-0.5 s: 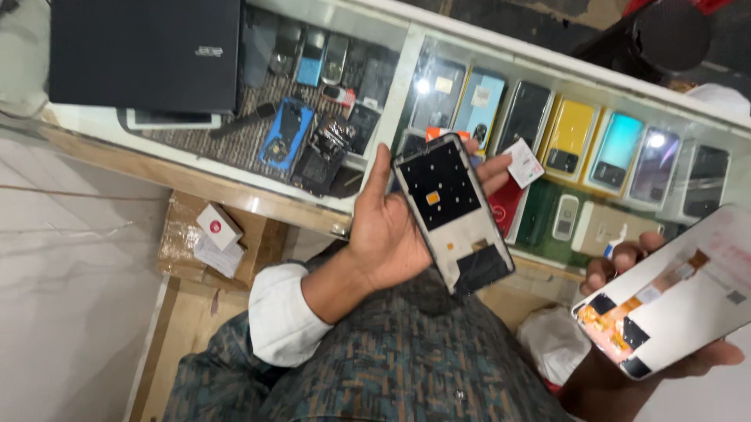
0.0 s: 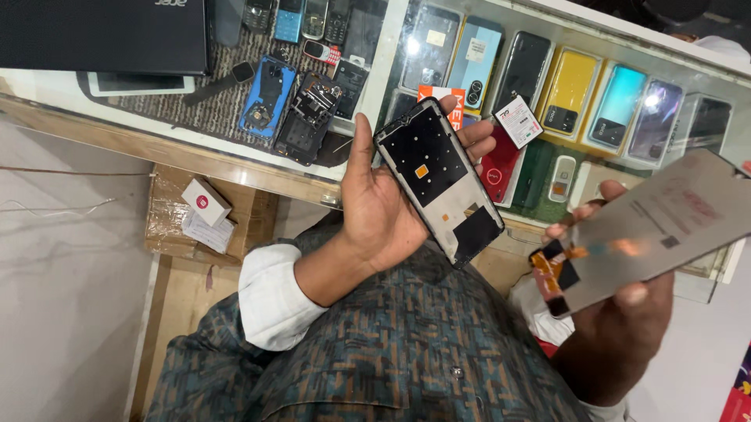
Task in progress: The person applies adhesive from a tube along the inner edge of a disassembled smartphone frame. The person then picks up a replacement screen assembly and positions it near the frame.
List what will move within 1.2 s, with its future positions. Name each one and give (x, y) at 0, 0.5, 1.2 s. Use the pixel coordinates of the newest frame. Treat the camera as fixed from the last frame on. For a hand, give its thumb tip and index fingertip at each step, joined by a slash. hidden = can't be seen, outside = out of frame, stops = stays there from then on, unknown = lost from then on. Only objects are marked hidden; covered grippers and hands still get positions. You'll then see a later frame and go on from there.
replacement screen with orange flex cable: (643, 232) (564, 229) (520, 236)
right hand: (635, 288)/(616, 198) (510, 278)/(572, 197) (477, 279)/(536, 188)

